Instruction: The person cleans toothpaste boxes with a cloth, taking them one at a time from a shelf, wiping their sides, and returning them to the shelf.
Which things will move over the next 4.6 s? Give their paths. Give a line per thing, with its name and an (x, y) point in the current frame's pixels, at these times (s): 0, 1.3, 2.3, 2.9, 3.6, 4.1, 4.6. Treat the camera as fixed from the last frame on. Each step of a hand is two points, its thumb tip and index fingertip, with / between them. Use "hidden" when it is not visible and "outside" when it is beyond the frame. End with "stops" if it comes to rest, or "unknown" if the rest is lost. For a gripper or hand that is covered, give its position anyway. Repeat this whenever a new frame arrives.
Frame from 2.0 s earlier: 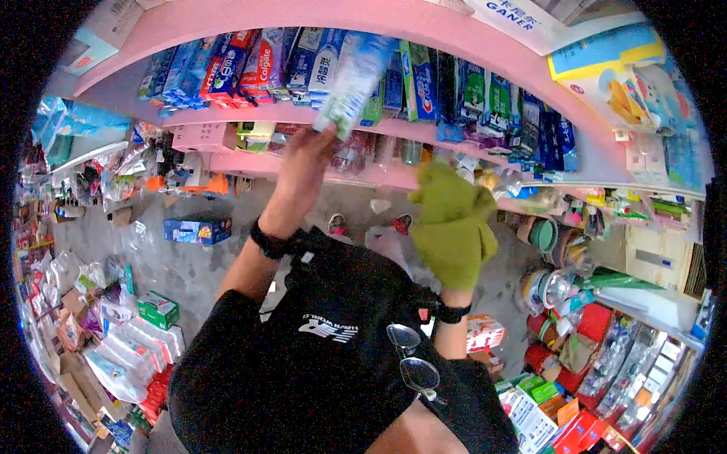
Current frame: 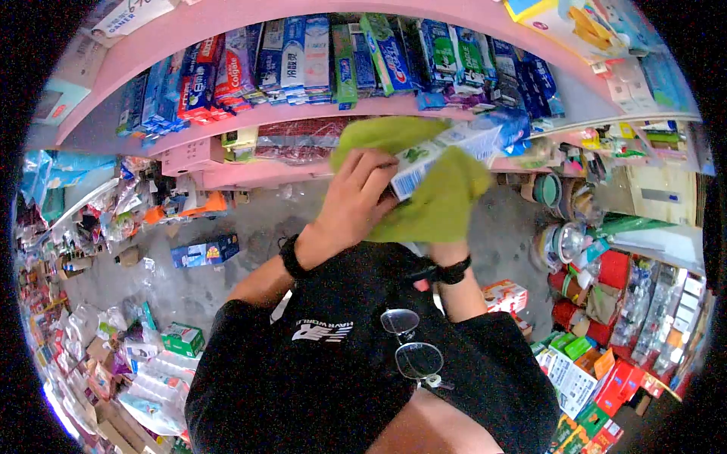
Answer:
green cleaning cloth: (429, 195) (502, 203) (436, 208) (448, 208) (449, 202) (478, 183) (514, 203)
white, green and blue toothpaste box: (457, 150) (359, 51) stops
white, pink and blue toothpaste box: (317, 53) (312, 50) (409, 123) (453, 162) (469, 160) (450, 163) (369, 84)
left hand: (387, 198)/(393, 169) (316, 83)/(315, 75) (383, 175)/(377, 162) (408, 218)/(401, 183) (399, 198)/(418, 171) (375, 202)/(404, 183) (337, 122)/(342, 114)
right hand: (419, 190)/(434, 160) (526, 213)/(537, 195) (413, 201)/(418, 177) (407, 205)/(420, 184) (400, 199)/(411, 175) (482, 177)/(506, 158) (524, 199)/(526, 186)

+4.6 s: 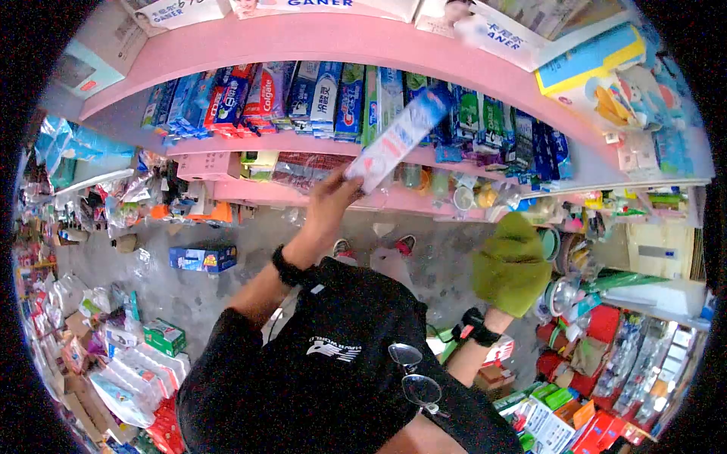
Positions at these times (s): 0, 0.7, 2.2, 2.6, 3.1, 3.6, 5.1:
green cleaning cloth: (511, 266) (493, 257) (431, 249) (480, 235) (416, 210) (521, 263) (447, 248)
white, pink and blue toothpaste box: (399, 138) (423, 101) stops
blue and white toothpaste box: (325, 94) (327, 92) (446, 199) (462, 224) (448, 216) (356, 157) (348, 99)
left hand: (362, 170)/(368, 162) (335, 128)/(328, 108) (400, 240)/(401, 209) (390, 256)/(408, 225) (378, 251)/(411, 238) (324, 178)/(331, 178) (323, 104)/(317, 116)
right hand: (521, 263)/(525, 251) (517, 252)/(516, 234) (397, 246)/(408, 230) (470, 235)/(484, 222) (446, 234)/(467, 211) (519, 249)/(542, 238) (467, 252)/(471, 231)

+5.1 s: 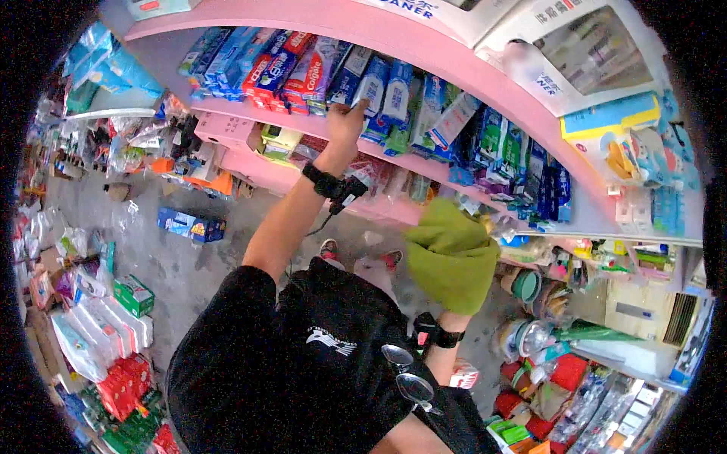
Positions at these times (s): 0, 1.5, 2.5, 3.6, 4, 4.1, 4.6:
green cleaning cloth: (451, 255) (456, 235) (453, 200) (470, 273) (467, 268) (465, 270) (425, 252)
blue and white toothpaste box: (370, 86) (451, 200) (438, 224) (411, 97) stops
blue and white toothpaste box: hidden (360, 99) (360, 99) (360, 99) (361, 95) (361, 95) (451, 196)
left hand: (361, 97)/(351, 107) (409, 217)/(402, 186) (373, 245)/(377, 218) (353, 133)/(349, 126) (357, 131)/(357, 114) (361, 129)/(362, 110) (394, 237)/(392, 213)
right hand: (469, 262)/(475, 244) (447, 237)/(467, 220) (481, 220)/(509, 208) (469, 264)/(475, 256) (468, 261)/(470, 251) (467, 260)/(469, 248) (404, 247)/(416, 238)

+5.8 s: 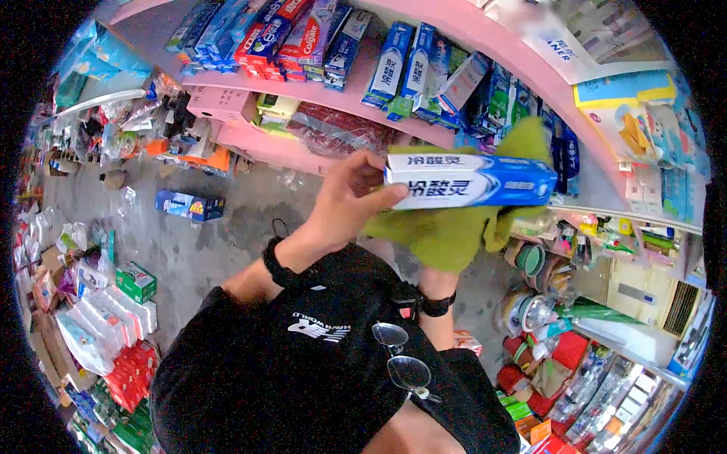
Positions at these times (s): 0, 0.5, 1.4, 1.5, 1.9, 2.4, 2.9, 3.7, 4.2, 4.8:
green cleaning cloth: (457, 221) (499, 213) (515, 264) (512, 262) (508, 246) (502, 245) (500, 254) (491, 249) (484, 239) (456, 213)
blue and white toothpaste box: (390, 62) (390, 62) (390, 62) (390, 62) (390, 62) (390, 62) (395, 57) (369, 53) (369, 59) (369, 59)
blue and white toothpaste box: (469, 182) (465, 216) (326, 132) (326, 131) (338, 128) (367, 49) (363, 60) hidden hidden hidden
dark blue and silver toothpaste box: (345, 43) (345, 43) (345, 43) (345, 43) (345, 43) (345, 43) (345, 43) (345, 43) (347, 42) (344, 66)
left hand: (401, 189)/(390, 171) (407, 235)/(398, 211) (304, 165)/(309, 165) (306, 161)/(310, 162) (320, 155)/(316, 158) (353, 77)/(353, 81) (400, 87)/(370, 64) (368, 88)/(364, 73) (350, 73)/(341, 58) (363, 87)/(342, 71)
right hand: (430, 224)/(436, 209) (491, 223)/(516, 212) (521, 256)/(538, 250) (519, 255)/(537, 250) (517, 248)/(536, 243) (511, 247)/(530, 242) (507, 248)/(525, 244) (500, 240)/(517, 233) (489, 231)/(506, 224) (447, 231)/(467, 215)

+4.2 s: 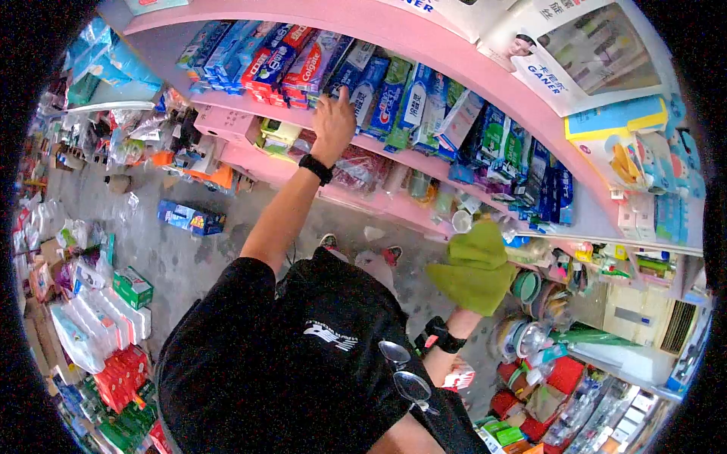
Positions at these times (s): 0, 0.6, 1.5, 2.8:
green cleaning cloth: (474, 269) (445, 244) (468, 270) (424, 267)
dark blue and silver toothpaste box: (349, 72) (345, 98) (503, 233) (368, 76)
left hand: (349, 104)/(342, 89) (359, 122)/(341, 105) (453, 266)/(482, 242) (390, 95)/(379, 85)
right hand: (478, 262)/(496, 254) (436, 261)/(456, 246) (469, 266)/(482, 248) (432, 277)/(433, 261)

